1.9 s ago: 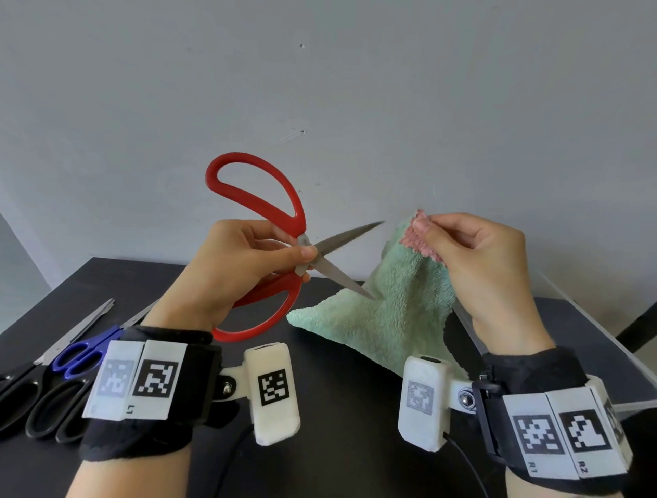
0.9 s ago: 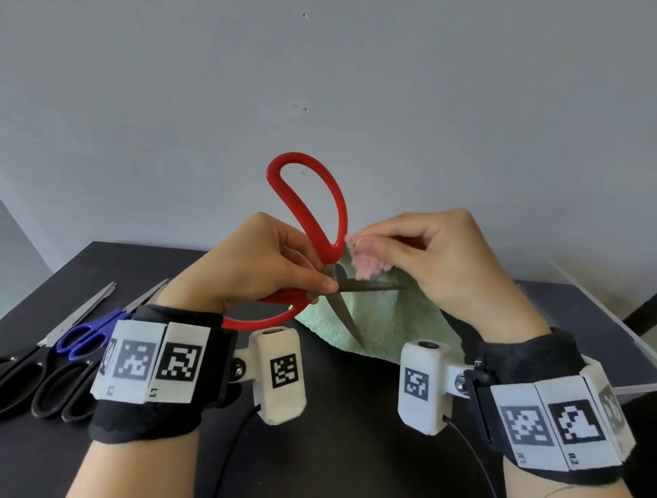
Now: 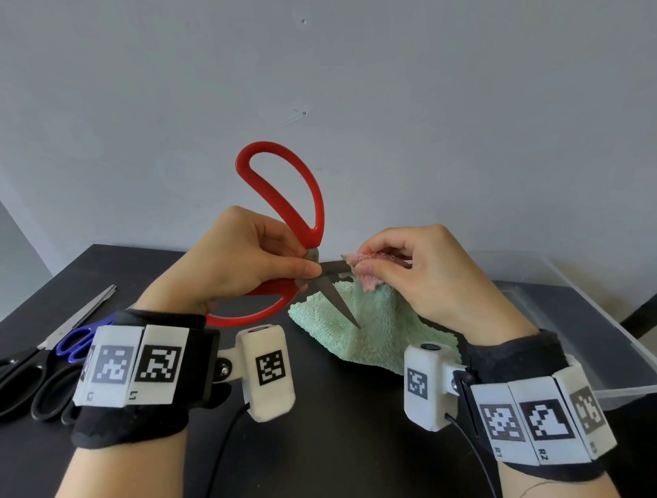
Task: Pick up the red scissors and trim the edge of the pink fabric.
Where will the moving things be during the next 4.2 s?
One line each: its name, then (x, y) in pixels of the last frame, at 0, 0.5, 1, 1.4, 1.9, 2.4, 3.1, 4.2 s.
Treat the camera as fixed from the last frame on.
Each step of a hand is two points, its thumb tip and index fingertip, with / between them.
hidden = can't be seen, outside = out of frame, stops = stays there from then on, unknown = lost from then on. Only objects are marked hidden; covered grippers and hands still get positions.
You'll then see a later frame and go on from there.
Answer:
red-handled scissors: (311, 259) (307, 250) (266, 194) (310, 204) (318, 206) (311, 208) (295, 216) (295, 220)
pink and green cloth: (372, 320) (376, 313) (386, 304) (324, 313) (328, 313) (330, 317) (327, 317) (330, 323)
left hand: (321, 270)/(313, 267) (317, 255)/(309, 257) (267, 187)/(279, 189) (316, 195)/(323, 200) (328, 198)/(322, 211) (317, 208)/(315, 213) (299, 213)/(303, 218) (302, 221)/(300, 225)
right hand: (352, 265)/(349, 263) (375, 244)/(370, 245) (381, 221)/(376, 220) (349, 221)/(333, 218) (351, 221)/(338, 214) (344, 219)/(332, 219) (356, 227)/(349, 224) (365, 231)/(355, 234)

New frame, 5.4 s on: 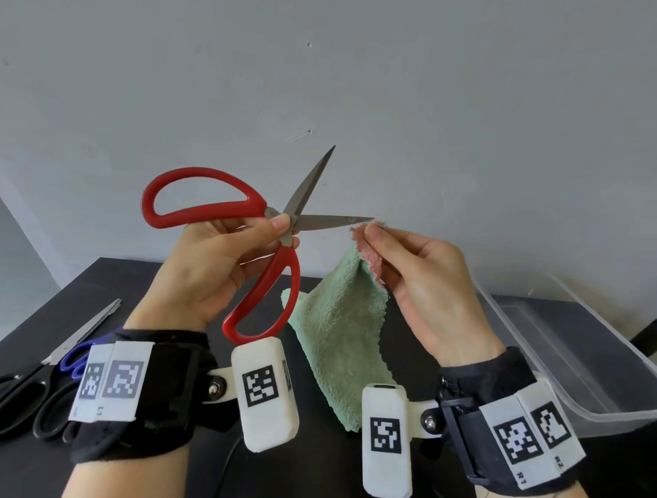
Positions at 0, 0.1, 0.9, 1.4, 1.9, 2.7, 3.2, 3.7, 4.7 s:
red-handled scissors: (280, 225) (286, 224) (304, 238) (281, 229) (291, 224) (293, 226) (299, 240) (348, 249) (356, 278)
pink and green cloth: (342, 323) (343, 324) (341, 331) (360, 326) (339, 328) (339, 359) (330, 358) stops
left hand: (283, 225)/(285, 230) (288, 226)/(293, 230) (310, 239)/(309, 236) (288, 229)/(284, 230) (293, 224)/(295, 224) (288, 225)/(299, 220) (270, 248)/(289, 243) (231, 317)/(217, 311) (309, 396)/(313, 373)
right hand: (374, 235)/(358, 233) (370, 231)/(355, 231) (366, 240)/(359, 252) (407, 238)/(403, 260) (364, 246)/(351, 250) (373, 271)/(357, 281) (331, 361)/(313, 363) (388, 368)/(367, 370) (400, 365)/(386, 355)

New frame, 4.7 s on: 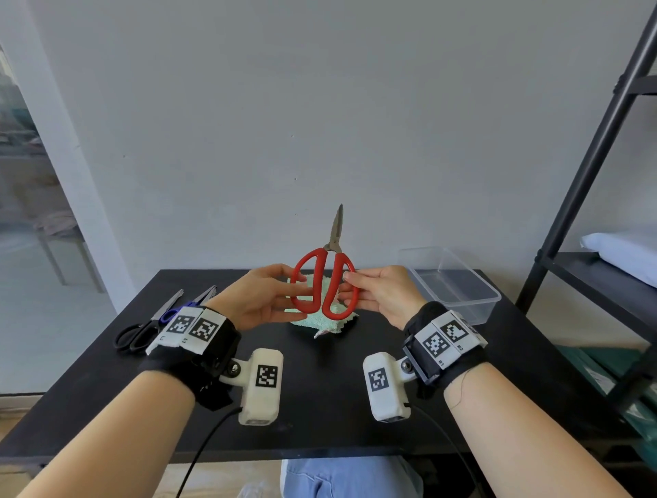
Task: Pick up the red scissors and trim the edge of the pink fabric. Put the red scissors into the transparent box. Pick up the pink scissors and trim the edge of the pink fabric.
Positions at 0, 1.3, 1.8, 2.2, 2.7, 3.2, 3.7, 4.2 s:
red-handled scissors: (331, 261) (445, 276) (452, 287) (449, 290) (445, 294) (455, 287) stops
left hand: (307, 288)/(308, 282) (440, 279)/(434, 276) (463, 284)/(455, 285) (457, 295)/(452, 298) (432, 283)/(432, 288) (323, 280)/(323, 284) (200, 309)/(203, 314) (207, 311)/(213, 310)
right hand: (345, 275)/(341, 278) (476, 288)/(475, 277) (457, 280)/(467, 289) (459, 295)/(465, 297) (462, 280)/(461, 288) (346, 287)/(347, 289) (241, 307)/(246, 306) (229, 309)/(234, 307)

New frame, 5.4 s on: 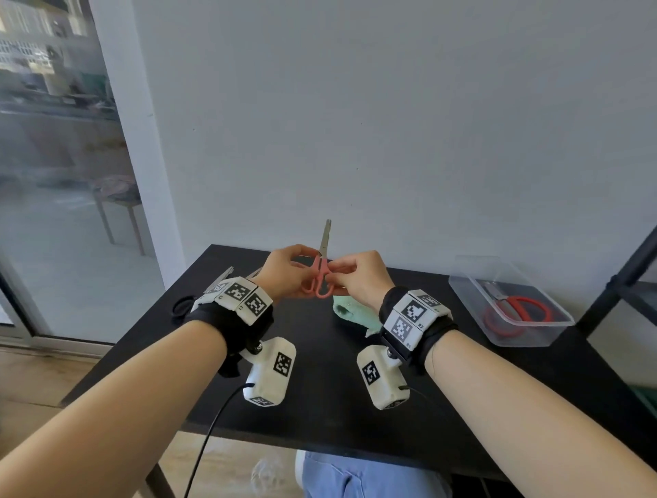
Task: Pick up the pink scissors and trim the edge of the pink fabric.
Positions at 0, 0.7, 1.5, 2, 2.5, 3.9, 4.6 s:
pink and green cloth: (355, 311) (355, 311) (355, 311) (355, 311) (360, 298) (420, 257) (406, 305)
small pink scissors: (321, 264) (348, 269) (343, 263) (327, 271) (321, 279) (361, 234) (375, 265)
left hand: (324, 275)/(322, 262) (346, 273)/(346, 268) (331, 258)/(334, 258) (331, 269)/(331, 265) (322, 279)/(323, 278) (361, 231)/(369, 232) (376, 263)/(374, 267)
right hand: (326, 279)/(326, 270) (359, 285)/(352, 281) (355, 289)/(354, 281) (362, 309)/(361, 298) (369, 331)/(375, 324) (426, 178)/(436, 188) (397, 248)/(398, 252)

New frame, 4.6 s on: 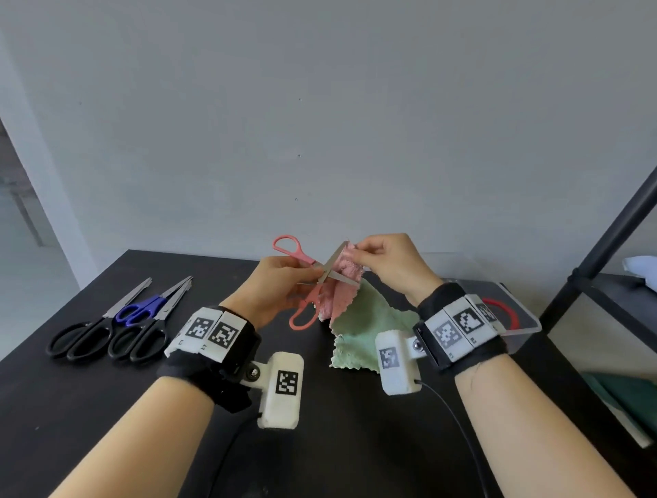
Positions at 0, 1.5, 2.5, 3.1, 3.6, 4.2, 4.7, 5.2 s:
pink and green cloth: (361, 316) (362, 307) (359, 310) (356, 310) (356, 310) (356, 307) (358, 302) (356, 307)
small pink scissors: (321, 272) (332, 250) (328, 249) (325, 247) (318, 244) (317, 244) (315, 244) (321, 245)
left hand: (320, 271)/(320, 275) (335, 250)/(335, 250) (328, 248)/(328, 248) (329, 246)/(327, 247) (318, 244)/(318, 245) (317, 244)/(321, 244) (315, 244)/(317, 245) (326, 247)/(324, 248)
right hand: (346, 252)/(348, 256) (345, 253)/(347, 253) (342, 257)/(341, 263) (339, 252)/(338, 256) (338, 255)/(337, 257) (347, 243)/(348, 251) (353, 235)/(350, 239) (334, 248)/(334, 246)

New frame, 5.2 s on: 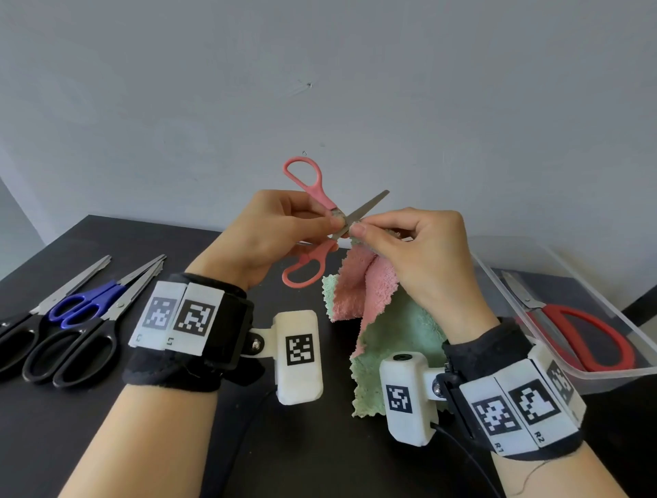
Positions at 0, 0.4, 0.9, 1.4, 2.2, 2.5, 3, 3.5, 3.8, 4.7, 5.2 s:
pink and green cloth: (385, 320) (384, 320) (383, 322) (379, 325) (390, 312) (380, 335) (370, 319) (368, 294) (361, 280) (355, 287) (349, 289)
small pink scissors: (336, 221) (335, 219) (321, 215) (328, 221) (301, 208) (296, 236) (314, 224) (330, 189) (311, 174) (328, 193) (321, 195)
left hand: (343, 224)/(339, 226) (336, 222)/(332, 225) (322, 217)/(321, 221) (333, 224)/(330, 230) (300, 204)/(304, 206) (295, 235)/(302, 237) (312, 229)/(321, 227) (328, 190)/(334, 191) (307, 177)/(315, 175) (327, 198)/(337, 200) (318, 198)/(324, 204)
right hand: (354, 227)/(354, 224) (354, 233)/(355, 241) (361, 236)/(359, 244) (377, 248)/(375, 258) (380, 219)/(376, 226) (361, 261)/(350, 259) (363, 245)/(352, 239) (355, 210)/(347, 201) (368, 192)/(361, 189) (339, 203)/(333, 202) (328, 212)/(327, 205)

